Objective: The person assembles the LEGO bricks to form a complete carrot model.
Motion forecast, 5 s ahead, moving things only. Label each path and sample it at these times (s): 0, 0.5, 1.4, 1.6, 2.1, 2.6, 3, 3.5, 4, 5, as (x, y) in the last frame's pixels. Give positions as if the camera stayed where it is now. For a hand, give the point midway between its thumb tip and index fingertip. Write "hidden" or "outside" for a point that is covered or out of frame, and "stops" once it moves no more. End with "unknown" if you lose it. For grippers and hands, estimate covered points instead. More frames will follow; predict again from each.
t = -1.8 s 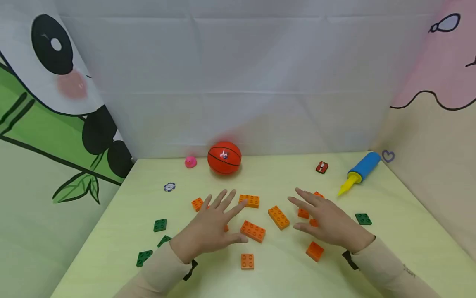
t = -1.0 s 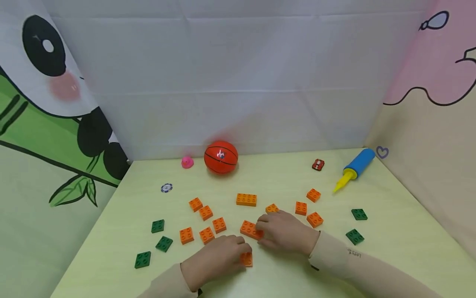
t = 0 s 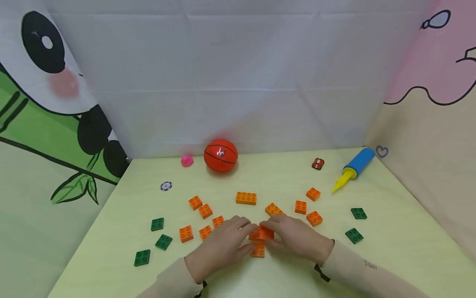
long orange brick: (261, 233) (256, 246) (259, 243) (260, 242) (261, 243) stops
left hand: (250, 239) (245, 248) (248, 248) (250, 247) (250, 248) (249, 248) (251, 247) (252, 246) stops
right hand: (257, 234) (251, 246) (254, 246) (254, 245) (256, 246) (259, 246) (257, 248) (256, 248) (260, 235) (266, 210)

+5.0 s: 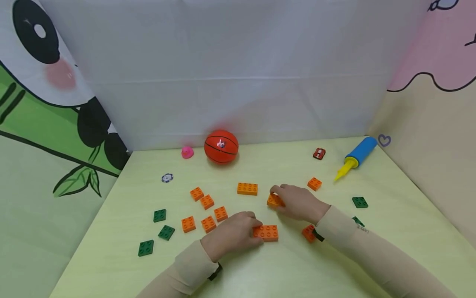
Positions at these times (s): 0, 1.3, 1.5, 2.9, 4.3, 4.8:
long light-orange brick: (276, 201) (278, 228) stops
long light-orange brick: (248, 189) (248, 189) (248, 189) (250, 197) (252, 226) (252, 228)
left hand: (255, 235) (255, 235) (255, 236) (242, 198) (252, 228) (253, 228)
right hand: (267, 201) (265, 231) (265, 231) (265, 230) stops

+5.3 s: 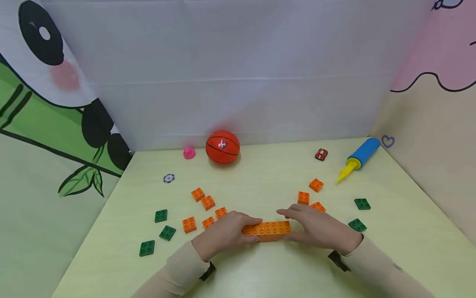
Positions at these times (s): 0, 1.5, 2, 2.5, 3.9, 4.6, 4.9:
small orange square brick: (318, 207) (318, 207) (318, 207) (318, 207) (317, 209) (282, 219) (279, 222)
right hand: (274, 225) (272, 226) (271, 227) (275, 226) (302, 206) (271, 218) (268, 223)

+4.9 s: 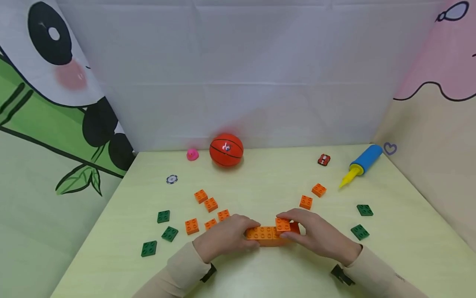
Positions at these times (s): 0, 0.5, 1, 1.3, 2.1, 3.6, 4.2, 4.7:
small orange square brick: (210, 223) (210, 223) (210, 223) (210, 223) (212, 224) (267, 230) stops
left hand: (254, 236) (255, 238) (255, 238) (255, 238) (215, 224) (264, 229) (265, 230) (235, 211)

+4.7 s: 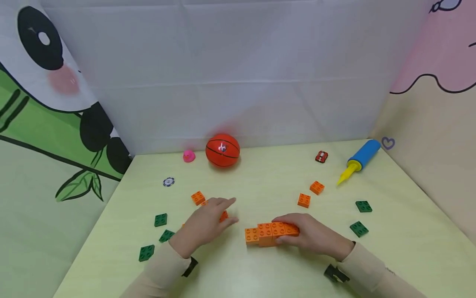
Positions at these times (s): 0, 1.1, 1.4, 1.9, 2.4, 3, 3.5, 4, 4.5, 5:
small orange square brick: (224, 216) (247, 227) (250, 230) (252, 231) stops
small orange square brick: (304, 200) (304, 200) (304, 200) (304, 200) (304, 200) (304, 200) (304, 199) (304, 199) (288, 223) (287, 224)
left hand: (232, 212) (243, 227) (244, 230) (249, 231) (255, 230) stops
right hand: (267, 230) (267, 230) (267, 229) (267, 230) (267, 231) (267, 230) (281, 202) (293, 200) (277, 222) (276, 224)

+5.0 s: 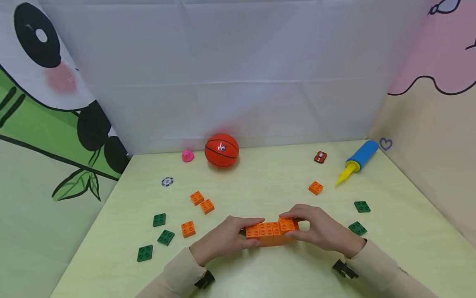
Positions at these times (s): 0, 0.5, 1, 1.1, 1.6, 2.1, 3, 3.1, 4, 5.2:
small orange square brick: (315, 188) (315, 188) (313, 190) (312, 190) (276, 217) (274, 225) stops
small orange square brick: (188, 228) (188, 228) (188, 228) (188, 228) hidden hidden hidden (189, 226) (254, 222) (258, 224)
left hand: (257, 230) (256, 231) (256, 231) (257, 231) (258, 232) (258, 231) (209, 222) (195, 224) (252, 221) (255, 224)
right hand: (275, 224) (284, 202) (304, 190) (301, 190) (266, 214) (264, 219) stops

